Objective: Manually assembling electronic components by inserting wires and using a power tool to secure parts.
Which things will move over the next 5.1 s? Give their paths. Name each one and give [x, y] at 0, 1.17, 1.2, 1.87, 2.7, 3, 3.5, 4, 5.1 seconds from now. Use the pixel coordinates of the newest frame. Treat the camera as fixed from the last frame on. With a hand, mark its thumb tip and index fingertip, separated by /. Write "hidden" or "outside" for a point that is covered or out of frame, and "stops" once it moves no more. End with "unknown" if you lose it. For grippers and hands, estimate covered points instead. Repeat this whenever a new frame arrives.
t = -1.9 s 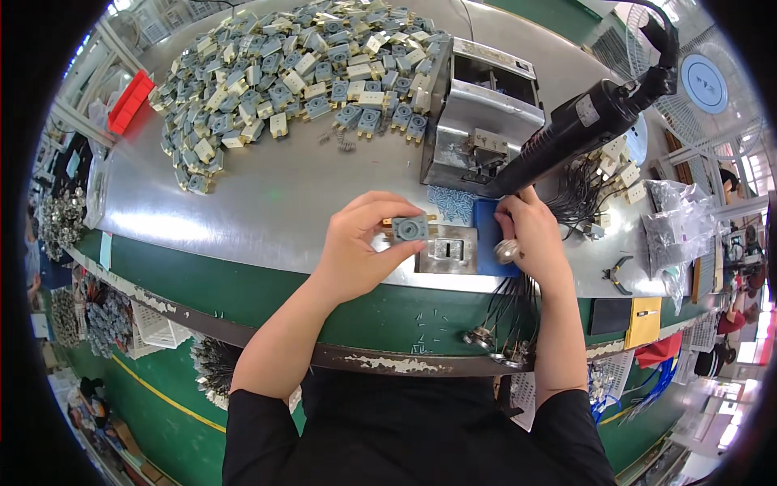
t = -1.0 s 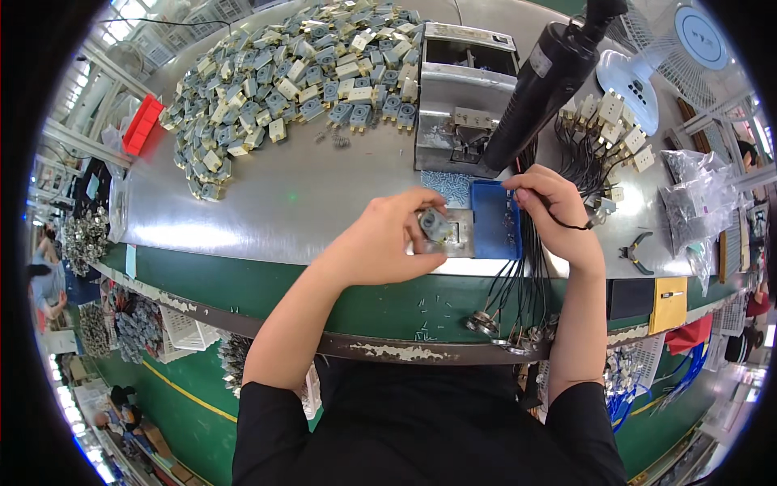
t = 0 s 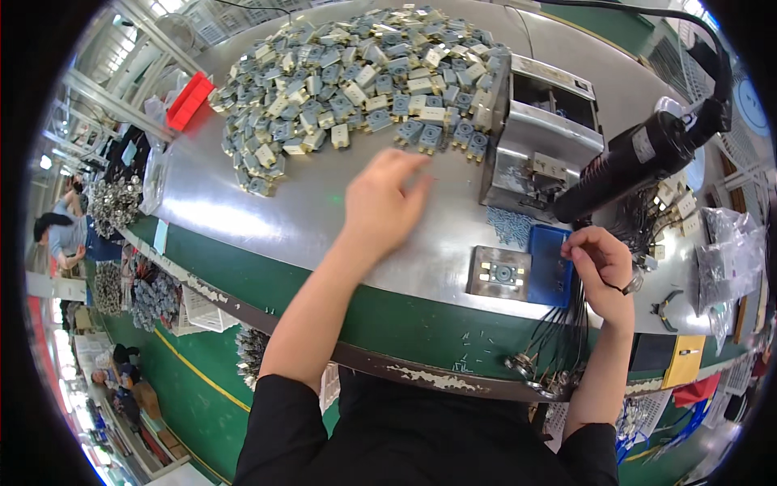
round metal capsule with black-sleeved wire: [634, 282] [531, 245] [532, 247] [521, 244] [517, 237] [510, 233] [513, 231] [527, 240] [519, 242]
small coil spring: hidden [500, 247] [499, 247] [494, 239] [490, 233] [486, 229] [478, 222] [492, 236] [488, 235]
left hand: [427, 184]/[426, 164] [483, 242]/[488, 261] [483, 244]/[489, 260] [481, 239]/[483, 227] [479, 230]/[480, 223] [472, 225]/[471, 213] [467, 218]/[464, 214] [480, 243]/[479, 228] [481, 248]/[477, 230]
right hand: [575, 250]/[572, 246] [500, 261]/[503, 240] [500, 258]/[503, 239] [498, 250]/[502, 236] [506, 241]/[498, 230] [499, 237]/[500, 229] [493, 242]/[495, 224] [498, 250]/[499, 232] [498, 248]/[494, 230]

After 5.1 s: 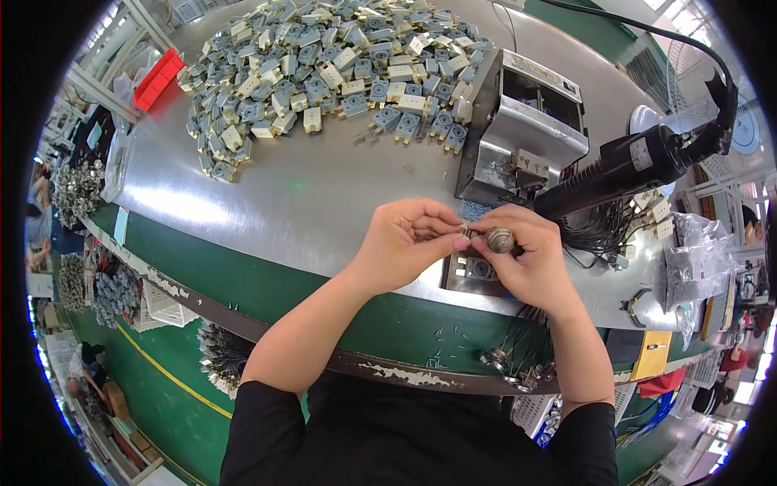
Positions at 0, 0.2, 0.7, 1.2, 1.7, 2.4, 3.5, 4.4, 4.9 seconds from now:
round metal capsule with black-sleeved wire: [500, 239] [510, 229] [473, 227] [597, 281] [592, 266] [591, 264] [495, 258] [477, 268] [477, 270]
left hand: [459, 244]/[456, 225] [456, 239]/[455, 218] outside outside outside [464, 240]/[470, 233] [482, 291]/[485, 252] [476, 285]/[484, 261] [475, 286]/[483, 261]
right hand: [478, 244]/[475, 227] [483, 234]/[482, 221] [460, 235]/[466, 228] [597, 296]/[559, 293] [605, 280]/[569, 287] [600, 276]/[577, 272] [523, 265]/[518, 252] [510, 275]/[502, 264] [509, 276]/[500, 265]

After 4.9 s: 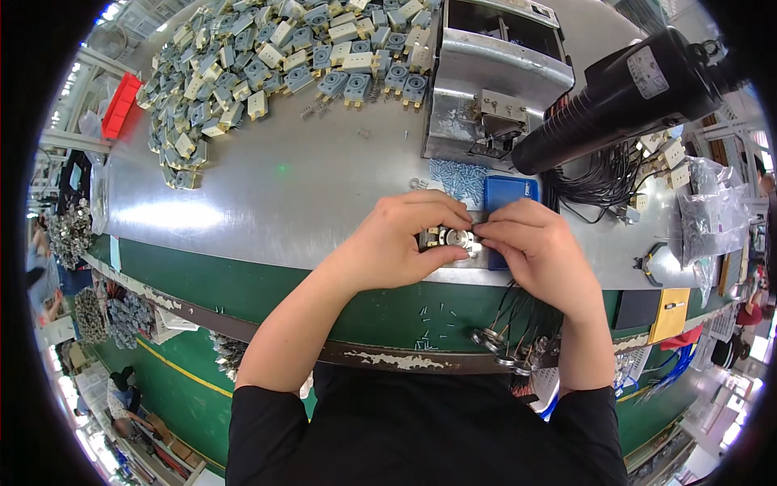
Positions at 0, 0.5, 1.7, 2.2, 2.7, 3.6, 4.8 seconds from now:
black electric screwdriver: [617, 100] [617, 100] [617, 100] [617, 100] [616, 62] [625, 55] [593, 193]
right hand: [497, 241]/[484, 230] [502, 240]/[483, 226] [483, 231]/[481, 214] [542, 223]/[567, 207] [699, 94]/[548, 4] [720, 107]/outside [685, 274]/[528, 92]

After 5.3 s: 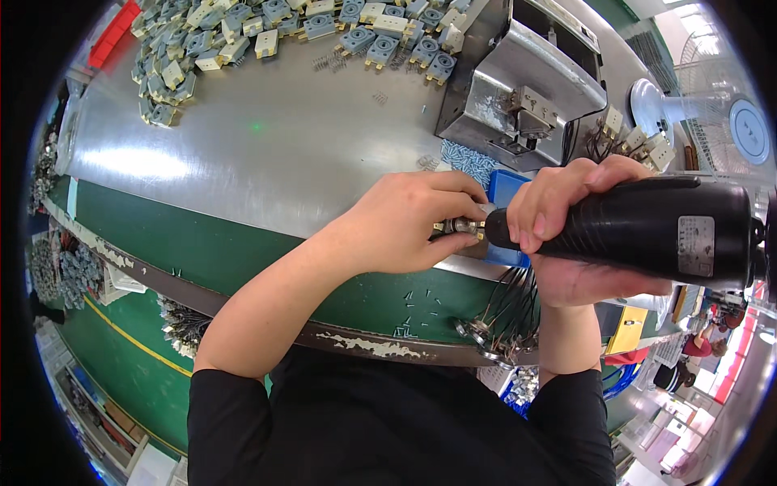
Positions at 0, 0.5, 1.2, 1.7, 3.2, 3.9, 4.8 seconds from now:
grey and cream thermostat housing: [458, 227] [454, 227] [452, 230] [453, 226] [454, 226] [460, 227] [458, 246]
round metal capsule with black-sleeved wire: [461, 225] [461, 225] [459, 228] [460, 225] [458, 223] [469, 223] [472, 246]
black electric screwdriver: [631, 226] [680, 139] [661, 94] [664, 90] [598, 207] [639, 159] [655, 134]
left hand: [469, 240]/[474, 221] [461, 240]/[477, 220] [458, 242]/[476, 221] [458, 242]/[474, 216] [469, 241]/[474, 214] [466, 245]/[471, 215] [467, 260]/[474, 240]
right hand: [666, 342]/[593, 169] [749, 233]/[686, 65] [732, 143]/[645, 37] [736, 143]/[642, 32] [659, 335]/[566, 134] [727, 273]/[651, 47] [483, 267]/[489, 234]

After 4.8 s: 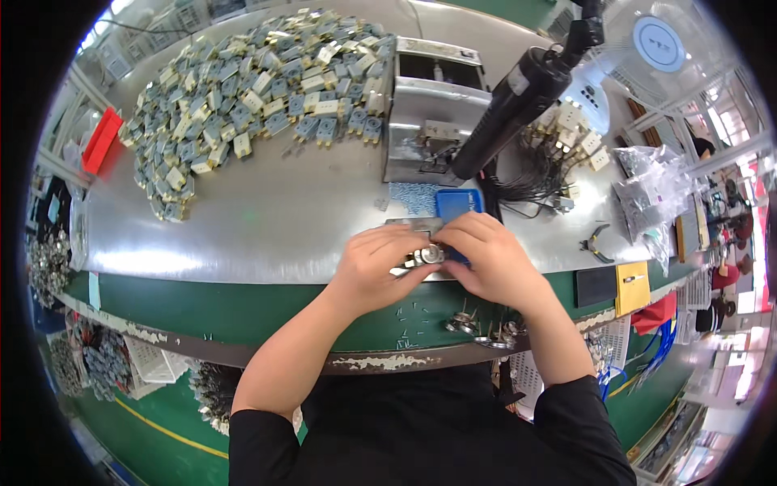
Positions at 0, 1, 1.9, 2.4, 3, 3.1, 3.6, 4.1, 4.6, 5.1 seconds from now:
grey and cream thermostat housing: [421, 258] [579, 124] hidden hidden hidden hidden hidden hidden hidden hidden
round metal capsule with black-sleeved wire: hidden hidden [464, 320] [429, 272] [390, 280] [396, 293] [397, 282] [426, 266] [416, 291] [415, 286]
left hand: [434, 267]/[430, 247] [427, 283]/[416, 274] [446, 307]/[439, 303] [437, 299]/[441, 250] [415, 281]/[398, 272] [417, 295]/[399, 285] [419, 289]/[398, 271] [431, 264]/[442, 253] [428, 302]/[433, 275] [435, 315]/[412, 275]
right hand: [449, 269]/[442, 240] [568, 135]/[587, 125] [505, 219]/[511, 232] [480, 244]/[469, 221] [431, 269]/[423, 256] [437, 275]/[431, 263] [448, 270]/[443, 261] [458, 263]/[458, 253] [446, 287]/[456, 273] [443, 275]/[455, 269]

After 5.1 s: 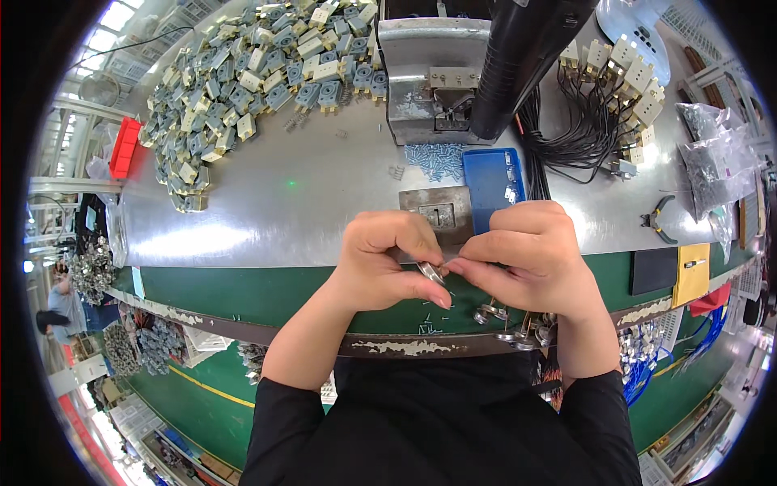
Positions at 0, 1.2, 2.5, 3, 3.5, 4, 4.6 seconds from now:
round metal capsule with black-sleeved wire: [431, 273] [433, 218] [443, 219] [609, 202] [527, 208] [520, 214] [508, 201]
grey and cream thermostat housing: hidden hidden hidden hidden hidden [209, 172] [316, 225]
left hand: [444, 318]/[421, 265] [442, 225]/[448, 211] [439, 225]/[439, 210] [230, 165]/[216, 146] [205, 177]/[190, 163] [207, 180]/[197, 166] [262, 226]/[323, 163]
right hand: [459, 266]/[473, 261] [476, 233]/[451, 208] [469, 228]/[449, 209] [534, 215]/[524, 181] [513, 197]/[511, 186] [514, 194]/[524, 186] [509, 185]/[523, 182]

